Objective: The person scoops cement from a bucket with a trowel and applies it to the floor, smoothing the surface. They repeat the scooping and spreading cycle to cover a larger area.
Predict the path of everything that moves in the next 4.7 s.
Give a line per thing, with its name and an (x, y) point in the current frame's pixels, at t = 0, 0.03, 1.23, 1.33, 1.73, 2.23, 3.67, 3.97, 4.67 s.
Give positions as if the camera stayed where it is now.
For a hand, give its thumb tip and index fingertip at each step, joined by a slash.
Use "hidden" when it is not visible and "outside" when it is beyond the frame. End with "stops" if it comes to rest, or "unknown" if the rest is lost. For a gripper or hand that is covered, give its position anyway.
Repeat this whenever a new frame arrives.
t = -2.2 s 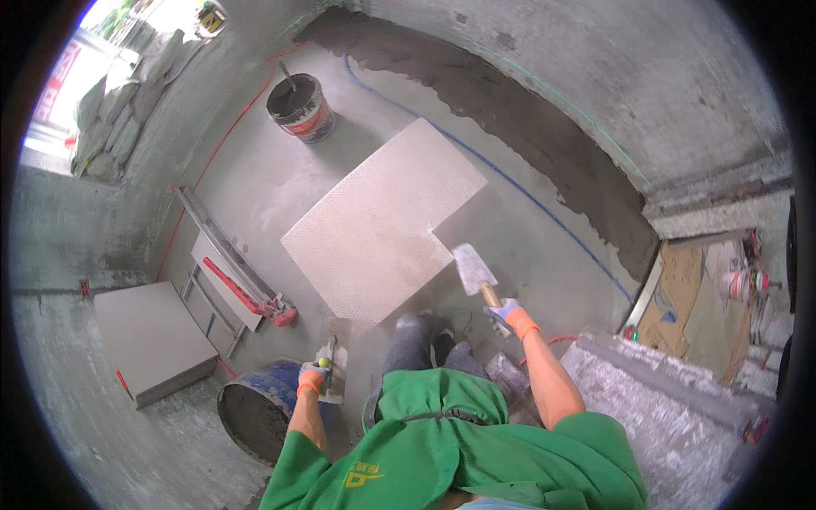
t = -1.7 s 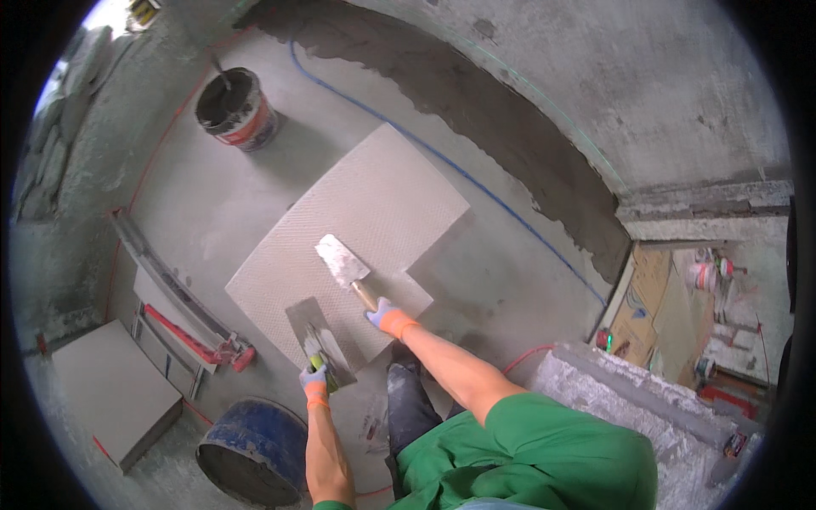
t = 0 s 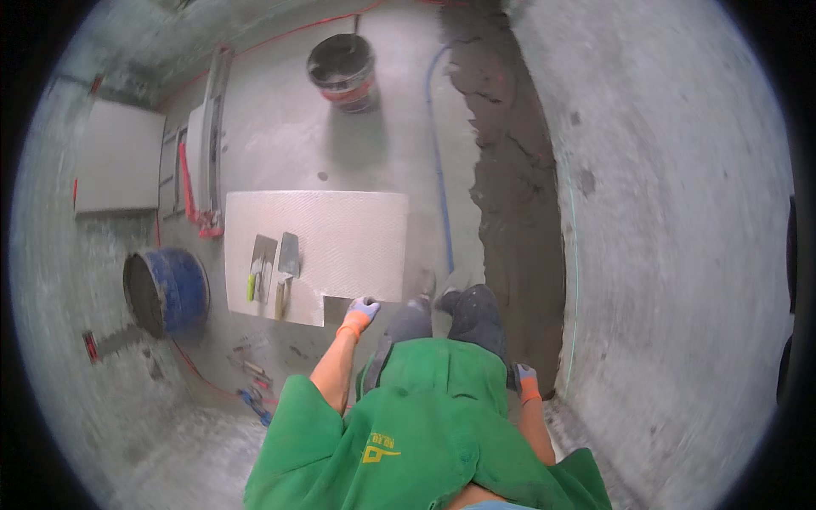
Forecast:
large beige tile with corner cutout: (316, 249) (317, 249) (295, 262) (293, 263) (283, 268) (276, 267) (255, 197) stops
long-handled round cement scoop: (353, 42) (353, 42) hidden hidden hidden hidden (343, 60) (353, 75) (352, 52)
left hand: (377, 306)/(373, 303) (381, 304)/(374, 300) (404, 321)/(404, 318) (402, 325)/(401, 323) (385, 346)/(384, 344) (373, 348)/(374, 346) (364, 141)/(362, 142) (363, 137)/(362, 143) (368, 66)/(372, 64)
right hand: (514, 362)/(510, 364) (518, 356)/(515, 358) (555, 298)/(552, 300) (559, 301)/(557, 303) (558, 318)/(554, 319) (545, 328)/(542, 329) (372, 38)/(378, 39) (374, 81)/(380, 85) (367, 73)/(374, 76)

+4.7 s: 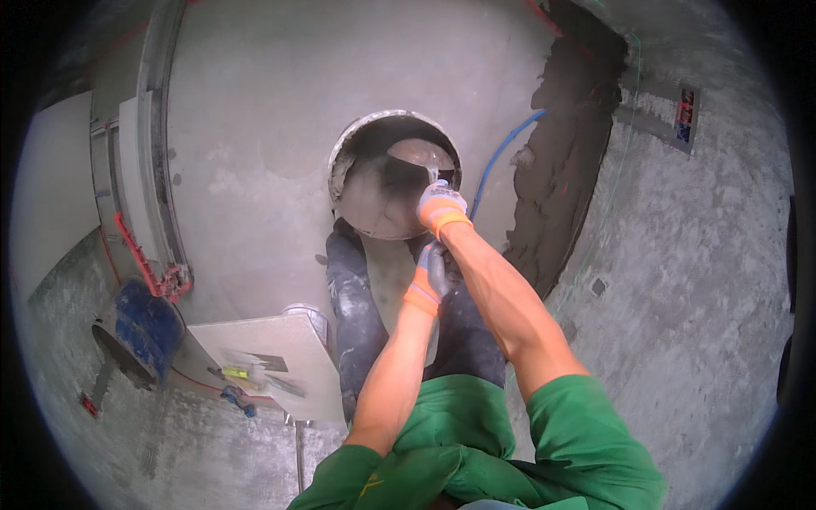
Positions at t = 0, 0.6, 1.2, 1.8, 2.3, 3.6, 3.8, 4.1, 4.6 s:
long-handled round cement scoop: (422, 158) (358, 192) (384, 162) (387, 175) (379, 173) (524, 254) (568, 281) (577, 330) (579, 316)
left hand: (445, 241)/(454, 244) (366, 288)/(368, 294) (412, 308)/(408, 301) (387, 239)/(387, 245) (391, 243)/(388, 244) (448, 358)/(459, 341) (506, 330)/(506, 314) (502, 359)/(503, 348) (504, 330)/(501, 319)
right hand: (431, 204)/(437, 202) (355, 235)/(358, 245) (384, 225)/(379, 230) (384, 205)/(389, 215) (368, 204)/(382, 214) (479, 317)/(480, 312) (528, 305)/(521, 301) (544, 346)/(533, 349) (552, 319)/(540, 324)

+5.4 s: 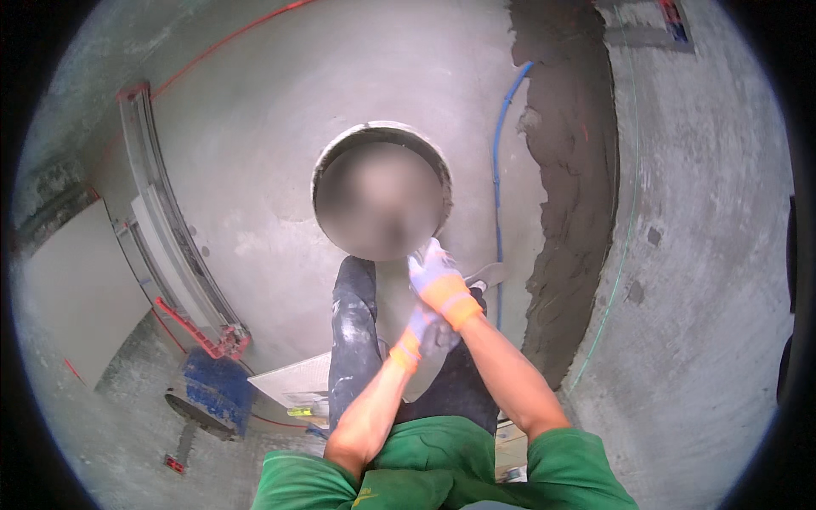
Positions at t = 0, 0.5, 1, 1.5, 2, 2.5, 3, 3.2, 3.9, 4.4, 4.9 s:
long-handled round cement scoop: (398, 223) (412, 172) (392, 189) (386, 193) (375, 191) (371, 196) (405, 176) (577, 140) (720, 153) (437, 181) (426, 176)
left hand: (444, 300)/(451, 295) (429, 229)/(428, 232) (429, 236)/(428, 240) (439, 233)/(437, 238) (435, 237)/(433, 240) (460, 257)/(453, 255) (491, 297)/(483, 292) (553, 283)/(550, 260) (638, 223)/(631, 207) (502, 315)/(492, 296) (464, 231)/(474, 234)
right hand: (415, 252)/(427, 249) (409, 193)/(411, 206) (412, 215)/(415, 215) (401, 221)/(408, 224) (393, 226)/(400, 228) (402, 243)/(408, 239) (444, 254)/(444, 238) (556, 228)/(558, 214) (677, 175)/(669, 193) (466, 265)/(468, 255) (446, 212)/(456, 214)

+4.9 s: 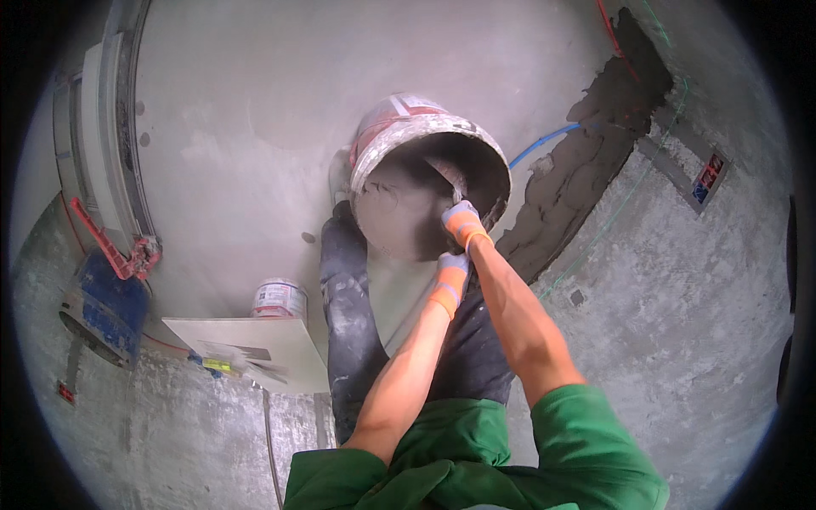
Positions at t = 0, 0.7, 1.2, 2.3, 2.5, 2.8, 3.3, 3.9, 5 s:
long-handled round cement scoop: (447, 173) (401, 188) (389, 187) (727, 254) (729, 285) (600, 233) (439, 191) (418, 169) (430, 158)
left hand: (466, 250)/(471, 254) (465, 254)/(460, 263) (480, 278)/(470, 278) (645, 251)/(647, 235) (639, 283)/(642, 271) (509, 349)/(508, 328) (399, 243)/(393, 248) (412, 222)/(411, 229) (444, 316)/(421, 301)
right hand: (445, 214)/(452, 219) (420, 216)/(429, 223) (429, 242)/(425, 248) (695, 248)/(682, 252) (688, 279)/(676, 286) (542, 312)/(540, 324) (404, 191)/(402, 202) (395, 169)/(402, 185) (431, 248)/(436, 263)

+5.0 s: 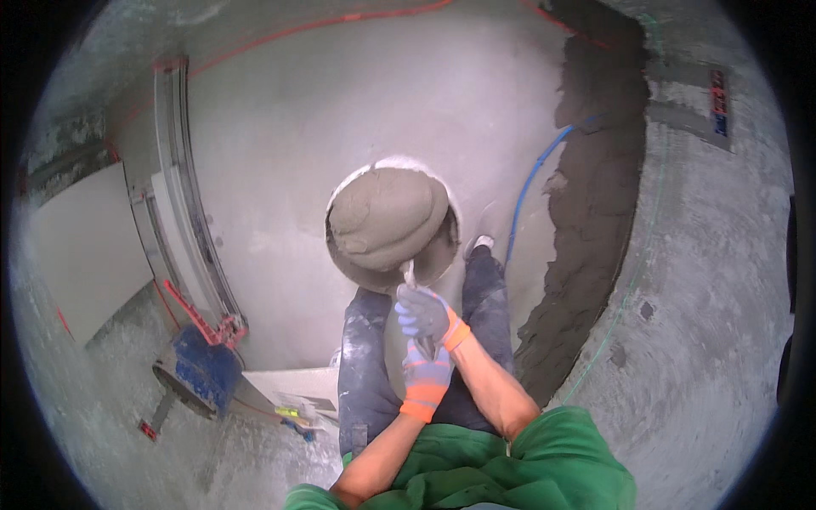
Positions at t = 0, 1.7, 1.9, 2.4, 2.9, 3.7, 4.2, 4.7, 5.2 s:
long-handled round cement scoop: (389, 217) (752, 124) (704, 141) (398, 228) (431, 244) (401, 240) (390, 256) (409, 251) (409, 202)
left hand: (441, 349)/(419, 337) (682, 203)/(672, 186) (608, 279)/(599, 259) (425, 344)/(430, 338) (459, 335)/(462, 341) (450, 319)/(446, 325) (445, 326)/(444, 329) (442, 335)/(442, 337) (432, 305)/(431, 315)
right hand: (407, 288)/(412, 300) (734, 158)/(716, 158) (678, 209)/(652, 225) (403, 277)/(411, 279) (438, 288)/(454, 287) (424, 273)/(439, 272) (415, 284)/(420, 293) (431, 295)/(436, 292) (433, 254)/(441, 253)

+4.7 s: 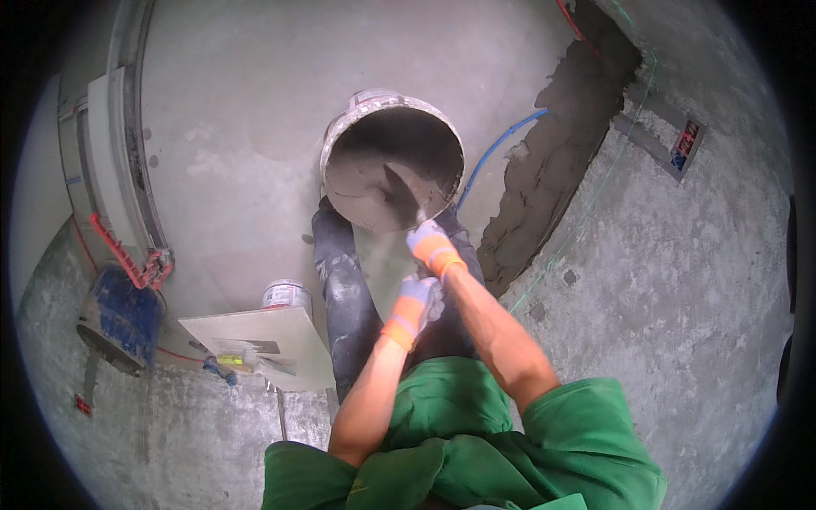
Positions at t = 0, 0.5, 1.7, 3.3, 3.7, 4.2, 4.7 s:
long-handled round cement scoop: (402, 190) (418, 143) (387, 161) (674, 95) (716, 135) (603, 168) (569, 204)
left hand: (436, 277)/(435, 279) (443, 250)/(441, 259) (407, 199)/(404, 205) (608, 213)/(607, 188) (644, 171)/(643, 153) (567, 203)/(554, 195) (513, 254)/(509, 238)
right hand: (413, 236)/(414, 233) (422, 196)/(425, 197) (379, 176)/(383, 181) (631, 169)/(626, 153) (683, 148)/(674, 149) (594, 183)/(584, 184) (551, 223)/(539, 222)

